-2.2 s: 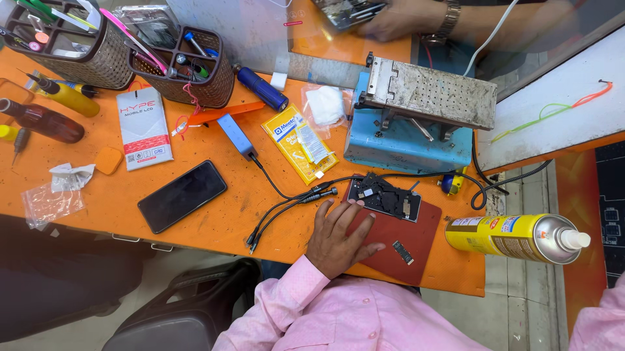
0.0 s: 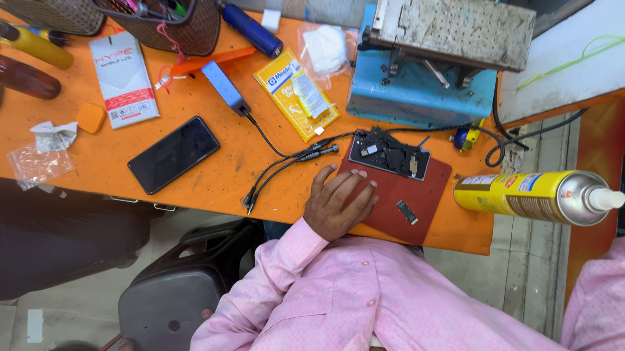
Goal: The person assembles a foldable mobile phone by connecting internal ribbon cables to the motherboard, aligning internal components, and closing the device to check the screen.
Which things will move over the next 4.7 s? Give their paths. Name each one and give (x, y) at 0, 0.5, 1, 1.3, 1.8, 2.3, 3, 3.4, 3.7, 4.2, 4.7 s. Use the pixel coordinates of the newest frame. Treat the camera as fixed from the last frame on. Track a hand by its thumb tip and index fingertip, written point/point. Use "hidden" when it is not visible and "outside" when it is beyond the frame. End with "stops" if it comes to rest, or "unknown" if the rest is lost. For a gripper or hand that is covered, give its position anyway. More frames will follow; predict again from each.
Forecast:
small black ribbon cable: (407, 212) (407, 212) (407, 212) (409, 210) (406, 214) (379, 206) (372, 191) stops
left hand: (374, 195)/(373, 183) (372, 194)/(374, 186) (372, 196)/(376, 186) (374, 196)/(377, 187) (379, 210)/(381, 198) (372, 208)/(373, 189) (361, 198)/(359, 177) (365, 201)/(366, 181) (364, 199)/(365, 181) stops

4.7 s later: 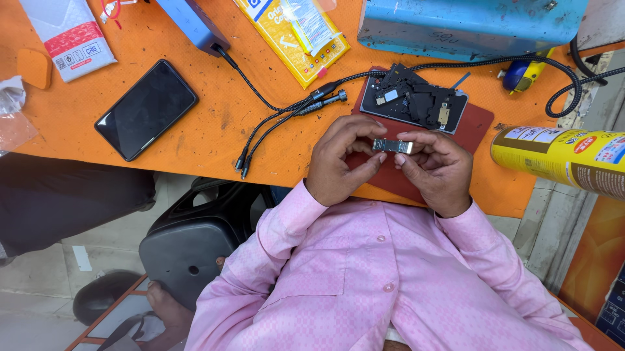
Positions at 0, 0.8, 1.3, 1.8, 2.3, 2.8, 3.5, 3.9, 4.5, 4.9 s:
right hand: (399, 158)/(403, 137) (408, 149)/(404, 148) (415, 141)/(405, 142) (411, 146)/(410, 133) (409, 145)/(411, 130) stops

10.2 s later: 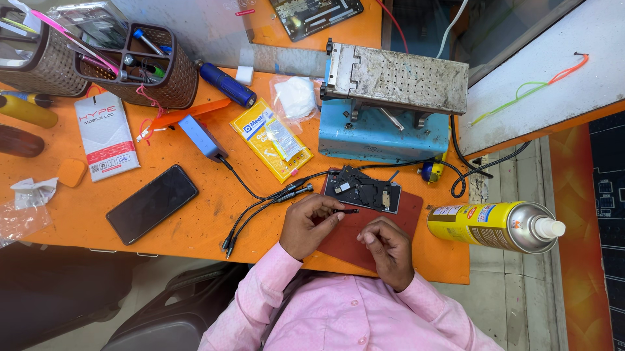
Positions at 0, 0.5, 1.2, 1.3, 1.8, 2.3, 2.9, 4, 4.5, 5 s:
right hand: (367, 234)/(363, 240) (366, 236)/(363, 241) (365, 237)/(364, 242) (365, 237)/(364, 242) (373, 233)/(374, 236) (365, 224)/(368, 210) (364, 217)/(365, 209) (358, 227)/(361, 212) stops

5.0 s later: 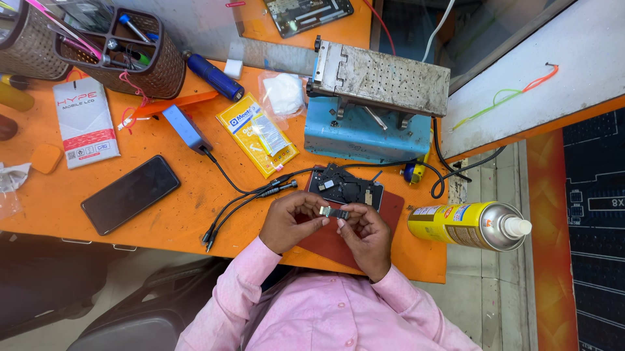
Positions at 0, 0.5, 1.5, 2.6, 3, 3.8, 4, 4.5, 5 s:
right hand: (340, 224)/(344, 209) (339, 222)/(343, 208) (340, 223)/(343, 209) (337, 224)/(341, 211) (338, 225)/(343, 211) (339, 224)/(344, 209) (351, 229)/(359, 209) (558, 260)/(577, 240) (607, 173)/(619, 155)

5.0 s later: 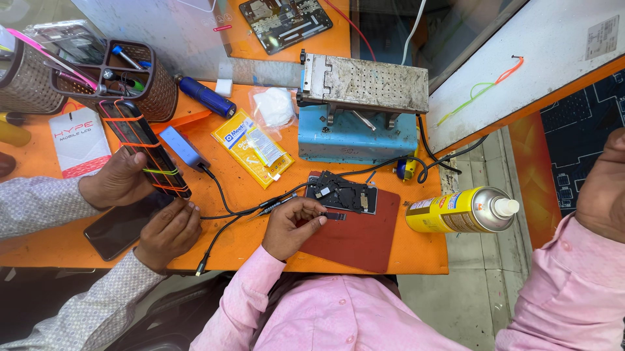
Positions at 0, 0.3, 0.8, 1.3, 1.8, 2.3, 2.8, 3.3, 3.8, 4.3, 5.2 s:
small black ribbon cable: (334, 215) (334, 216) (333, 217) (330, 215) (328, 213) (331, 207) (392, 203) (379, 203) (338, 227) (302, 263) (304, 255)
foldable phone with exposed circuit boards: hidden hidden hidden hidden hidden hidden outside outside hidden hidden (371, 278)
left hand: (323, 220)/(321, 212) (323, 221)/(322, 213) (322, 222)/(321, 214) (320, 220)/(319, 212) (319, 219)/(318, 209) (321, 212)/(321, 202) (373, 207)/(374, 194) (364, 209)/(363, 197) (329, 234)/(326, 222) (290, 273)/(292, 267) (288, 261)/(287, 247)
right hand: (589, 157)/(599, 138) (590, 152)/(597, 132) (598, 143)/(602, 123) outside/(624, 104) outside outside outside outside unknown

